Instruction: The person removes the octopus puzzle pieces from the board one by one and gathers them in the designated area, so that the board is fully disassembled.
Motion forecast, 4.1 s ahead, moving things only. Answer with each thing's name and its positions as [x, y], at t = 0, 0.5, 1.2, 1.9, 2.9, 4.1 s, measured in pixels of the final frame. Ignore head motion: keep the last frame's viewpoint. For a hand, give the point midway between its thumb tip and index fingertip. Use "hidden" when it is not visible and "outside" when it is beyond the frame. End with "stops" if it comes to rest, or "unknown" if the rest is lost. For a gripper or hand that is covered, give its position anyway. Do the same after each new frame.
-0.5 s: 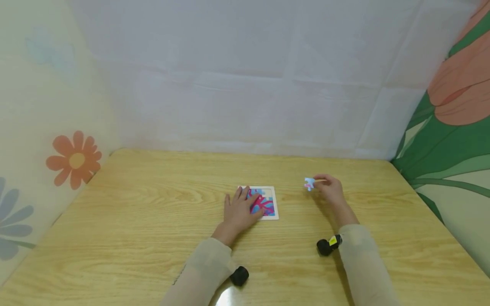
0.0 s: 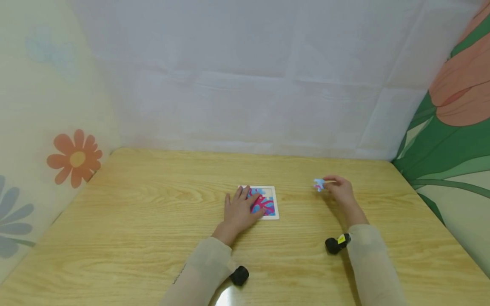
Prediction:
blue and pink corner puzzle piece: [319, 184] [325, 187] [328, 189] stops
right hand: [307, 181] [313, 183] [317, 185] [318, 186] [318, 186] [315, 183]

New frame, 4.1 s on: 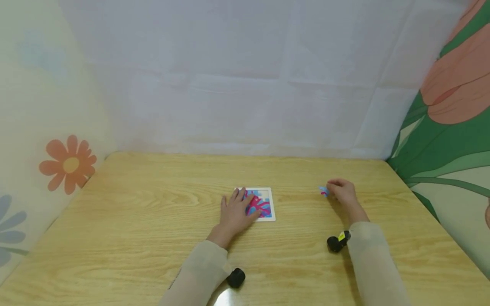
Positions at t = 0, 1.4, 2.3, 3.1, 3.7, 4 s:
left hand: [242, 200] [232, 200] unknown
right hand: [311, 183] [272, 178] [252, 188] [247, 193] [247, 195] unknown

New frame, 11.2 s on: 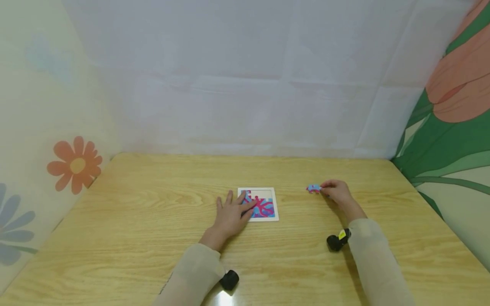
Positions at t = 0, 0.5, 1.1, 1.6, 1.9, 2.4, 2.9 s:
right hand: [304, 187] [306, 186] [305, 185] [303, 182] [298, 181] [279, 179] unknown

